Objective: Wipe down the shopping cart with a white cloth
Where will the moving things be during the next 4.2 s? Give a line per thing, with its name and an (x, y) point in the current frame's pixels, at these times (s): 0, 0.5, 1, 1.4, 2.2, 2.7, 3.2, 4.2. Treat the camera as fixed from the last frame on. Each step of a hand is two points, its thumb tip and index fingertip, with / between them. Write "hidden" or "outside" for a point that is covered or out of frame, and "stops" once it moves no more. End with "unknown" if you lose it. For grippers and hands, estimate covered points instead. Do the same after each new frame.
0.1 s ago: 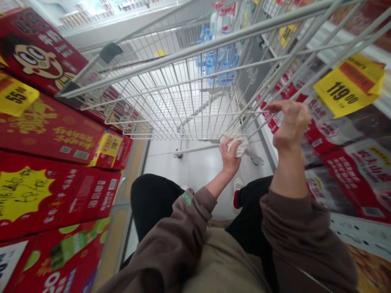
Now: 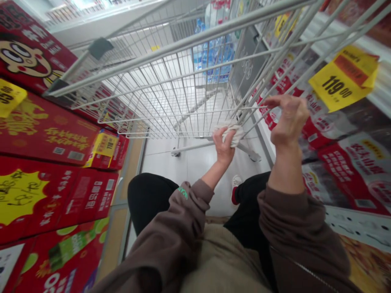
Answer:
white cloth: (232, 135) (219, 147) (230, 137) (239, 128) (245, 128) (222, 140) (204, 147) (195, 155)
metal wire shopping cart: (191, 85) (198, 88) (198, 84) (199, 83) (198, 85) (193, 86) (187, 87) (187, 87)
left hand: (230, 144)/(234, 137) (220, 145)/(229, 140) (228, 143)/(236, 137) (240, 139)/(248, 135) (255, 136)/(259, 133) (224, 142)/(230, 138) (195, 136)/(206, 135) (180, 150)/(181, 149)
right hand: (298, 105)/(263, 107) (301, 106)/(267, 106) (300, 106)/(266, 106) (298, 104)/(267, 106) (297, 107)/(271, 105) (292, 109)/(270, 107) (210, 141)/(214, 121) (201, 140)/(201, 142)

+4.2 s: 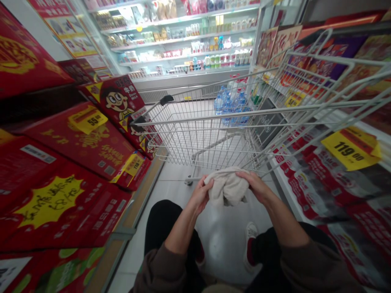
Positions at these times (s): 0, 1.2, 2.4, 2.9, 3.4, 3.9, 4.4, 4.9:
white cloth: (227, 186) (230, 177) (215, 178) (212, 181) (222, 183) (223, 185) (224, 191) (193, 124)
metal wire shopping cart: (217, 129) (217, 129) (217, 129) (217, 129) (217, 129) (217, 129) (217, 129) (225, 128)
left hand: (216, 179)/(214, 179) (206, 171)/(204, 173) (203, 172)/(205, 168) (202, 172)/(205, 171) (217, 176)/(219, 175) (221, 178)/(220, 177) (233, 194)/(222, 178) (203, 125)/(191, 113)
right hand: (235, 173)/(232, 176) (248, 164)/(245, 163) (227, 175)/(228, 176) (223, 176)/(227, 177) (221, 180)/(224, 175) (232, 171)/(234, 169) (226, 171)/(234, 167) (270, 119)/(278, 103)

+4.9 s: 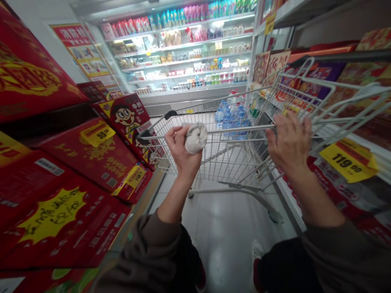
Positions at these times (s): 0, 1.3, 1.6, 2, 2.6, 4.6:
white cloth: (195, 138) (176, 136) (176, 136) (151, 133) (154, 135) (166, 136)
metal wire shopping cart: (226, 140) (222, 141) (221, 141) (218, 142) (217, 141) hidden
left hand: (205, 140)/(194, 129) (184, 140)/(177, 125) (185, 138)/(179, 132) (150, 127)/(150, 125) (162, 136)/(156, 128) (175, 136)/(168, 131)
right hand: (267, 134)/(272, 119) (271, 127)/(272, 132) (270, 127)/(272, 132) (271, 128)/(274, 133) (272, 128)/(275, 133) unknown

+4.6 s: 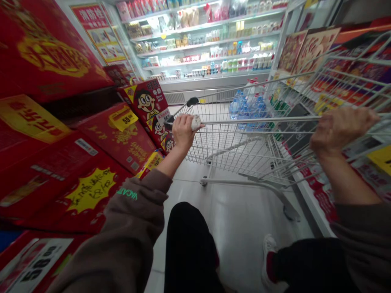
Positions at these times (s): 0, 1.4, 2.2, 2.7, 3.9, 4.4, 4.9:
white cloth: (193, 123) (219, 159) (229, 172) (231, 132) (217, 130) (204, 133) (189, 138)
metal wire shopping cart: hidden (245, 132) (245, 132) (239, 131) (238, 135) (228, 136) (236, 131)
left hand: (204, 123)/(195, 118) (222, 158)/(224, 156) (233, 171)/(237, 173) (238, 135)/(239, 127) (223, 132)/(224, 123) (213, 136)/(210, 126) (199, 139)/(196, 129)

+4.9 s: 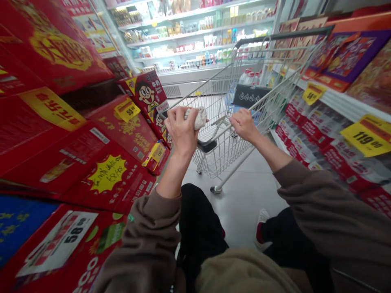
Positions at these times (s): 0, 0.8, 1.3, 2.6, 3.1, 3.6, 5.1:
white cloth: (194, 119) (215, 131) (240, 136) (195, 125) (194, 117) (219, 128) (241, 142)
metal wire shopping cart: (232, 114) (244, 109) (238, 106) (238, 105) (240, 104) stops
left hand: (202, 120)/(200, 111) (221, 133)/(224, 124) (246, 138)/(245, 128) (206, 123)/(200, 119) (203, 116)/(197, 111) (227, 127)/(224, 124) (243, 145)/(241, 134)
right hand: (230, 117)/(236, 125) (273, 120)/(265, 138) (279, 119)/(270, 137) (285, 120)/(276, 139) (283, 121)/(279, 138) (290, 120)/(285, 138) (287, 122)/(284, 139)

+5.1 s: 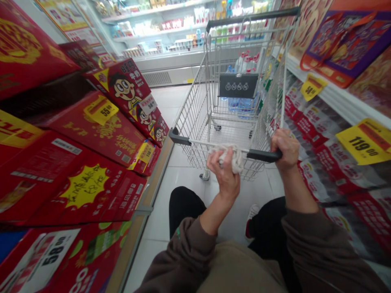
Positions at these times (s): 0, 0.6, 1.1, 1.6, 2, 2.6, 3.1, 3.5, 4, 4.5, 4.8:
white cloth: (229, 159) (233, 163) (245, 170) (256, 177) (250, 173) (222, 166) (213, 165) (218, 166) (219, 159) (220, 153) (215, 161)
metal wire shopping cart: (231, 112) (232, 114) (233, 114) (236, 115) (237, 115) (236, 116) (233, 117) (237, 118) (236, 118) (239, 118) (242, 119)
left hand: (231, 161)/(229, 149) (234, 165)/(237, 154) (245, 173)/(251, 163) (258, 179)/(271, 174) (256, 176)/(267, 173) (230, 169)/(241, 162) (222, 167)/(233, 161) (224, 166)/(235, 161) (227, 161)/(238, 155) (225, 163)/(235, 155) (221, 166)/(231, 157)
right hand: (281, 139)/(276, 155) (285, 140)/(279, 156) (291, 142)/(279, 159) (294, 146)/(281, 161) (292, 147)/(280, 161) (258, 161)/(257, 162) (265, 168)/(268, 161) (263, 162)/(255, 149) (260, 160)/(254, 152) (275, 162)/(266, 153) (279, 156)/(269, 153)

